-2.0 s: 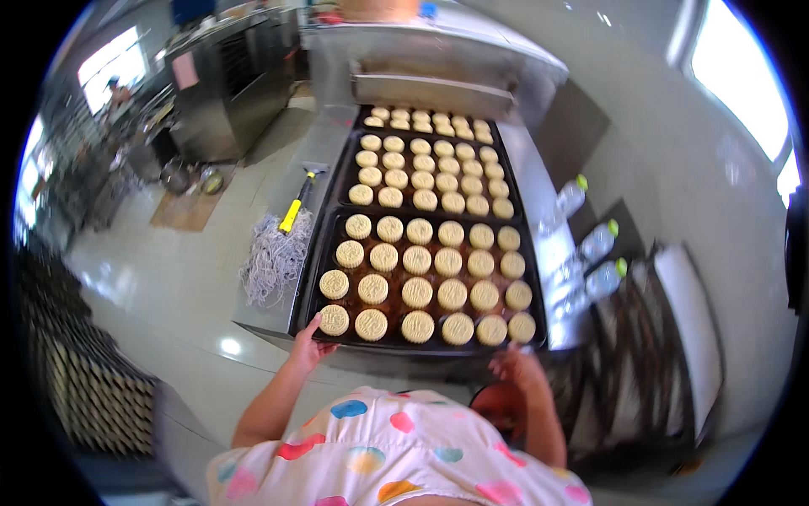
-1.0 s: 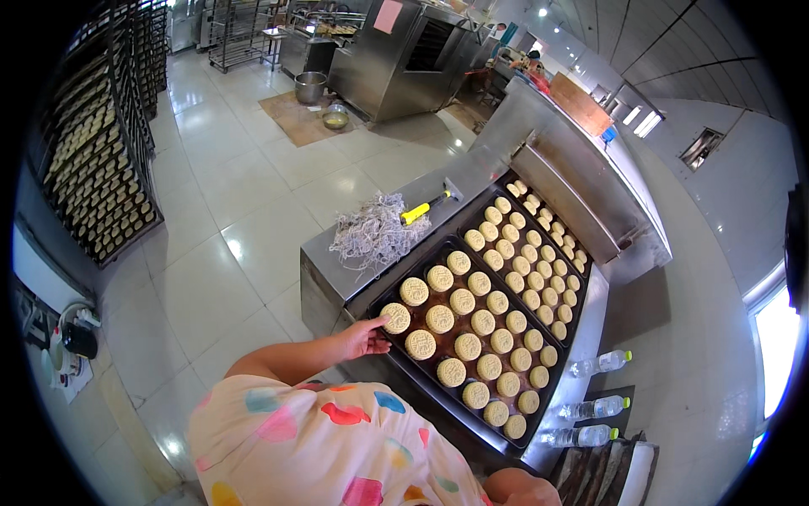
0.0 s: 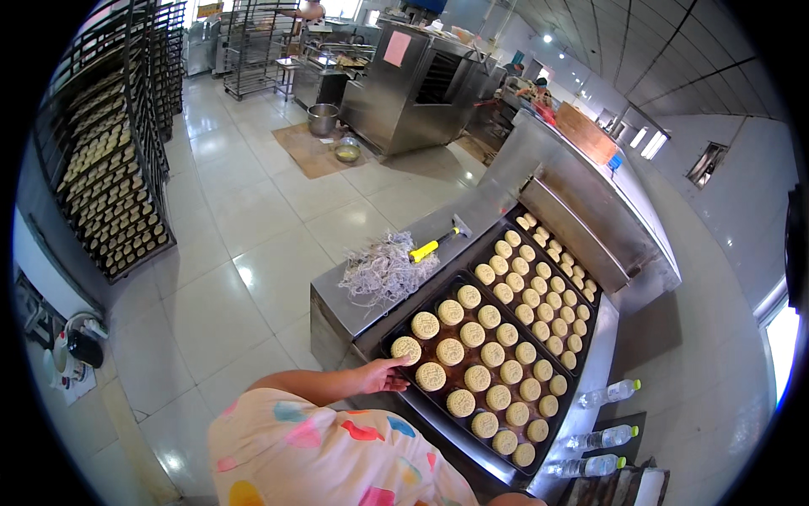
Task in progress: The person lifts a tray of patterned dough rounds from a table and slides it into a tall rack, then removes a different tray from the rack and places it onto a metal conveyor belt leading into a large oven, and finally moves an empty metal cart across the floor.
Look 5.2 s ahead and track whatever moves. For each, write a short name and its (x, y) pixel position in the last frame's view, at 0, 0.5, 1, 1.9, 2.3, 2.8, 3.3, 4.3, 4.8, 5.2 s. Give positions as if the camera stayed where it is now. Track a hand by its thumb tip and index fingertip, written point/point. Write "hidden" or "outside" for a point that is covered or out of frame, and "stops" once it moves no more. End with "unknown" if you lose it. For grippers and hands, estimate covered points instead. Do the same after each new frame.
left hand: (407, 359)/(409, 368) (410, 374)/(412, 375) (410, 379)/(416, 375) (409, 378)/(410, 378) (408, 380)/(409, 379) (397, 359)/(395, 362) (394, 345)/(391, 353) (396, 342)/(390, 348) (397, 336)/(392, 342) (389, 343)/(390, 349)
right hand: outside outside outside outside outside (489, 463)/(477, 464) (484, 466)/(480, 460) (506, 455)/(503, 453) (506, 452)/(504, 450) (476, 445)/(471, 437)

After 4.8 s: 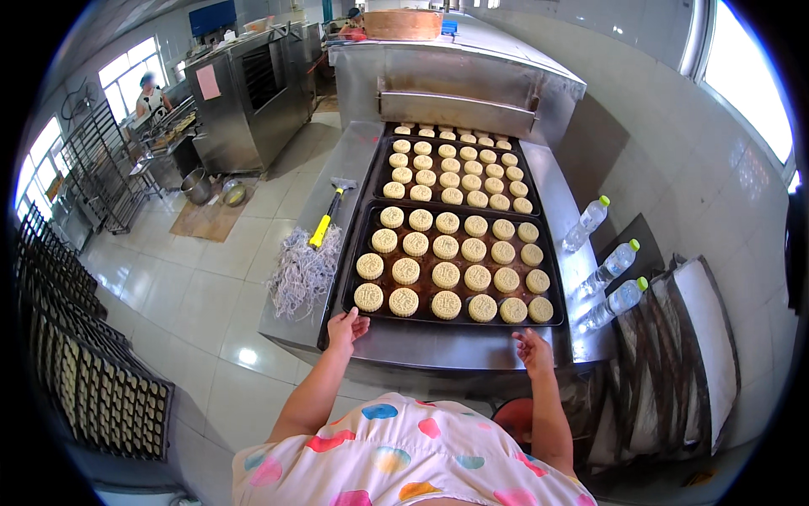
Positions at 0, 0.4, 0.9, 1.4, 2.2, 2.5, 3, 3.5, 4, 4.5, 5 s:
left hand: (356, 308)/(357, 316) (355, 320)/(361, 323) (340, 416)/(342, 419) (315, 446)/(318, 450) (256, 441)/(261, 443) (230, 446)/(237, 450) (204, 472)/(211, 476) (96, 441)/(99, 440) unknown
right hand: (530, 331)/(528, 331) (496, 345)/(489, 341) (428, 372)/(418, 371) (363, 393)/(357, 394) (238, 372)/(239, 376) (197, 362)/(199, 367) (158, 398)/(161, 403) (89, 373)/(91, 376) (53, 363)/(54, 367) (128, 373)/(132, 375) (166, 333)/(170, 333)

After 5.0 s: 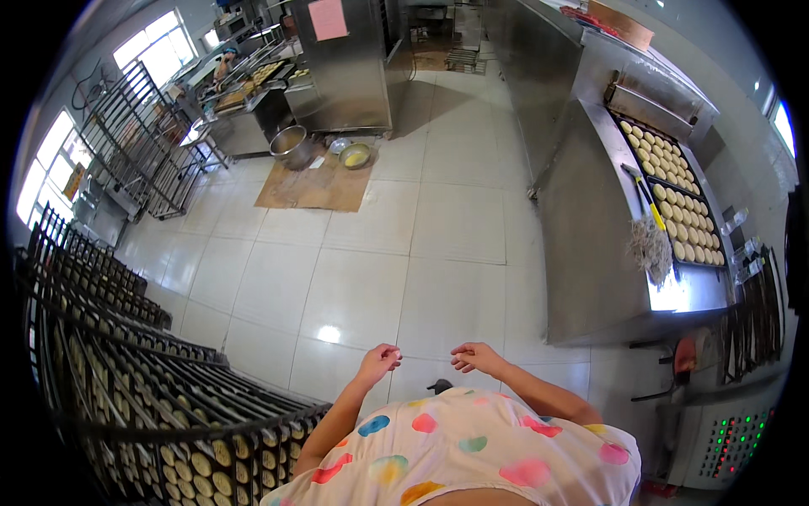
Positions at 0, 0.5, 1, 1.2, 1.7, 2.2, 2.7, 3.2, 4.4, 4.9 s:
left hand: (397, 352)/(398, 351) (393, 274)/(392, 278) (431, 186)/(431, 190) (439, 168)/(438, 172) (420, 160)/(421, 165) (417, 152)/(415, 156) (428, 143)/(426, 148) (410, 124)/(408, 129) (422, 82)/(419, 86) (427, 64)/(425, 68)
right hand: (458, 355)/(452, 354) (473, 252)/(468, 252) (518, 279)/(517, 285) (522, 260)/(523, 265) (484, 147)/(482, 149) (507, 183)/(506, 188) (505, 205)/(506, 207) (486, 121)/(485, 125) (476, 83)/(477, 86) (476, 76)/(477, 79)

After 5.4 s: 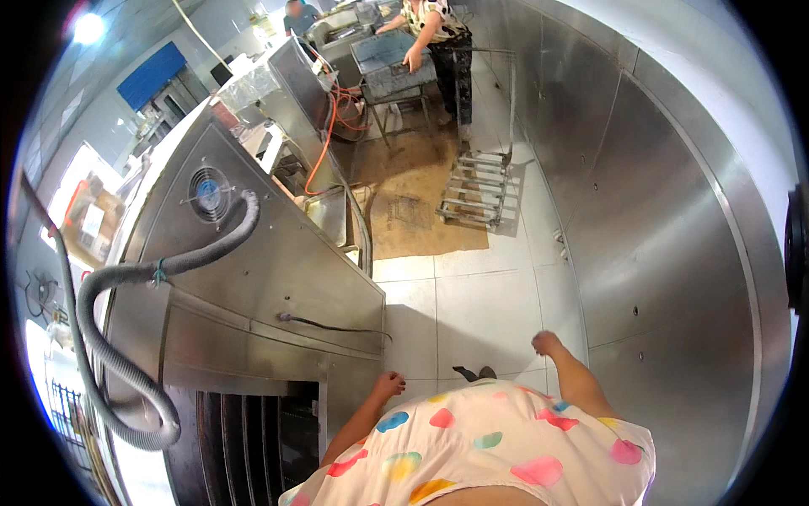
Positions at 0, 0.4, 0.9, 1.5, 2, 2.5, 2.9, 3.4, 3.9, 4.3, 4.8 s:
rectangular metal bin with handles: (393, 63) (393, 63) (393, 63) (393, 63) (393, 63) (393, 63) (393, 63) (393, 63) (393, 63) (467, 182) (470, 198)
left hand: (403, 376)/(405, 380) (409, 360)/(405, 362) (398, 355)/(395, 358) (399, 365)/(397, 367) (409, 378)/(406, 381) (410, 381)/(406, 385) (414, 376)/(412, 380) (419, 379)/(417, 382) (455, 292)/(451, 291) (462, 240)/(463, 236) (454, 255)/(449, 254)
right hand: (534, 349)/(534, 349) (514, 359)/(513, 365) (515, 370)/(515, 372) (522, 377)/(523, 381) (513, 359)/(513, 360) (520, 364)/(521, 366) (518, 364)/(519, 366) (517, 357)/(517, 358) (528, 348)/(526, 350) (528, 347)/(527, 349) (518, 330)/(515, 335)

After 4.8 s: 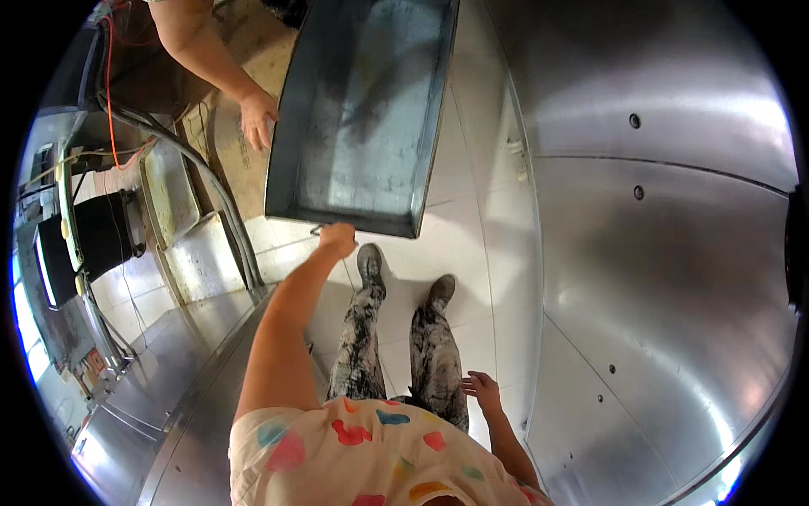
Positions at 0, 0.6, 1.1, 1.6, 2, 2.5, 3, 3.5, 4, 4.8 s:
rectangular metal bin with handles: (367, 114) (350, 114) (288, 265) (254, 302) (328, 229) (403, 156) (352, 222) (355, 365) (376, 474) hidden
metal push cart: hidden hidden outside outside outside hidden outside (190, 31) (189, 215) (270, 309)
left hand: (356, 244)/(348, 239) (397, 271)/(387, 261) (319, 288)/(304, 279) (328, 301)/(317, 289) (305, 335)/(295, 328) (409, 353)/(400, 350) (432, 380)/(429, 384) (437, 337)/(432, 331) (350, 274)/(345, 261) (338, 256)/(361, 264)
right hand: (474, 377)/(469, 373) (480, 380)/(476, 375) (455, 358)/(451, 353) (457, 364)/(453, 359) (492, 277)/(492, 268) outside outside outside (341, 148)/(306, 129) (219, 291)/(210, 336)

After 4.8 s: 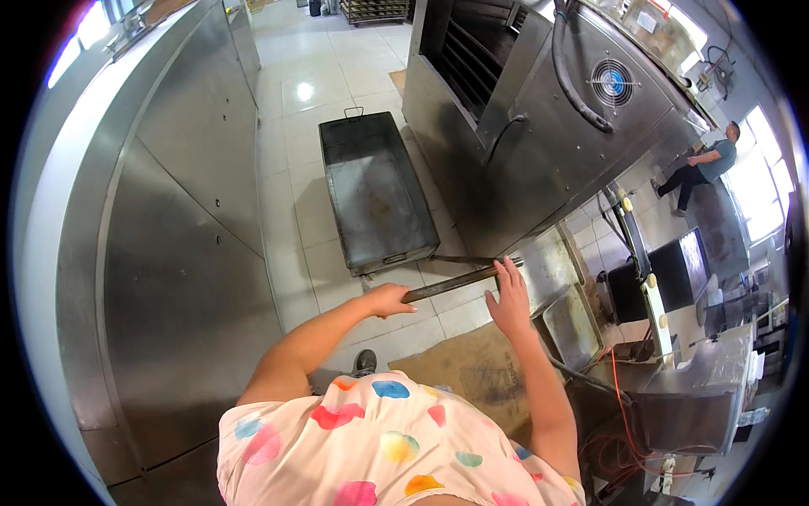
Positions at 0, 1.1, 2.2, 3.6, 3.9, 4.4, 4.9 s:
rectangular metal bin with handles: (375, 194) (364, 130) (306, 27) outside outside outside outside
metal push cart: (453, 283) (404, 201) (322, 41) outside outside outside outside
left hand: (412, 309)/(398, 301) (373, 226)/(358, 226) (304, 45)/(298, 52) (298, 0)/outside outside outside outside
right hand: (487, 290)/(495, 264) (440, 198)/(441, 196) (349, 46)/(350, 46) (319, 0)/(319, 0) outside outside outside

